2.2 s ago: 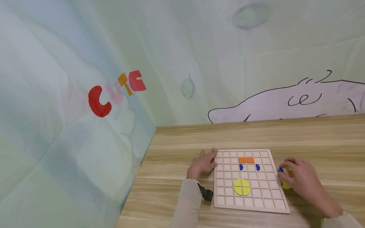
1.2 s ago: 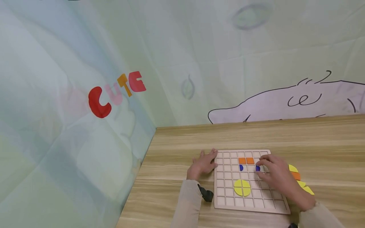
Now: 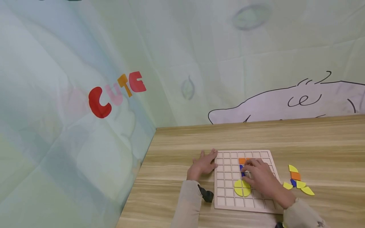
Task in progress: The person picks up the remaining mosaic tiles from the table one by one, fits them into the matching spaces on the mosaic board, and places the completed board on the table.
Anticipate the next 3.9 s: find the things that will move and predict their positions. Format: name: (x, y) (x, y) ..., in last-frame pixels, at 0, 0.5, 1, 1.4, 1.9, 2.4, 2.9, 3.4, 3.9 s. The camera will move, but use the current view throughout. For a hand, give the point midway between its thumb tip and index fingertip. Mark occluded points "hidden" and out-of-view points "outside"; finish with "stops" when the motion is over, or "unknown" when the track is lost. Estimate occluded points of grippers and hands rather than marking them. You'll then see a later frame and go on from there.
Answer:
right hand: (234, 174) (237, 174) (237, 174) (245, 175) (269, 176) (277, 186) (273, 184) (276, 184) (273, 182)

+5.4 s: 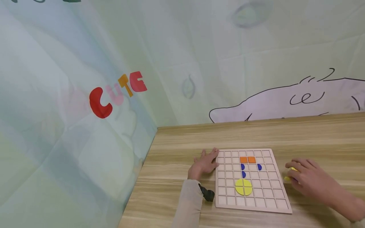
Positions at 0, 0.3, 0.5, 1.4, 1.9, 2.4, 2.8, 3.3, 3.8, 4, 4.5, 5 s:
yellow quarter-circle tile: (287, 179) (276, 177) (272, 178) (258, 184) stops
right hand: (280, 177) (270, 176) (266, 176) (252, 182) (250, 181) (247, 178) (247, 179) (248, 182) (250, 177) (257, 170) (286, 166) (284, 168)

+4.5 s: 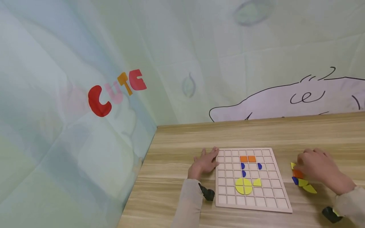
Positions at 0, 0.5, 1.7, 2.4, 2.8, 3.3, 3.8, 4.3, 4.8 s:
yellow quarter-circle tile: (293, 165) (292, 164) (285, 162) (275, 166) (270, 175) (266, 180) (265, 181) stops
right hand: (286, 166) (284, 167) (276, 164) (267, 168) (261, 177) (256, 182) (256, 183) (255, 183) (261, 176)

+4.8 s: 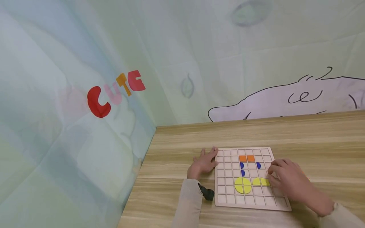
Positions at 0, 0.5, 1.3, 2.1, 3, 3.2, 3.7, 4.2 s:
yellow quarter-circle tile: hidden hidden (300, 180) (294, 177) (264, 181) (260, 186) (258, 189) (257, 189)
right hand: (260, 175) (281, 173) (290, 179) (287, 176) (258, 180) (254, 184) (249, 188) (249, 188)

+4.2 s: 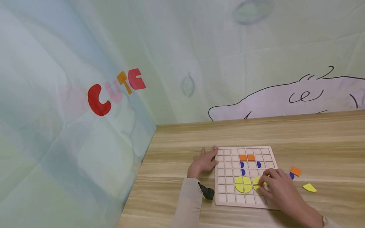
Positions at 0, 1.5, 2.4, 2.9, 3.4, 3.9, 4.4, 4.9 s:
yellow quarter-circle tile: (310, 187) (310, 186) (308, 187) (305, 183) (289, 180) (273, 185) (268, 189) (267, 189)
right hand: (249, 188) (290, 182) (300, 186) (297, 185) (280, 181) (264, 186) (258, 189) (258, 189)

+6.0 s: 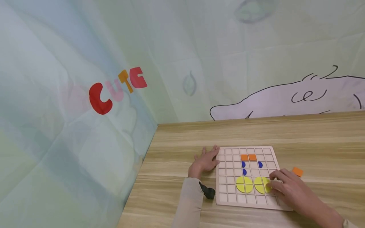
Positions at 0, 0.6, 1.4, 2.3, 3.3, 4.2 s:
blue semicircle tile: (294, 177) (294, 177) (294, 177) (293, 176) (268, 170) (262, 172)
right hand: (257, 187) (258, 188) (283, 178) (282, 177) (258, 171) (257, 172)

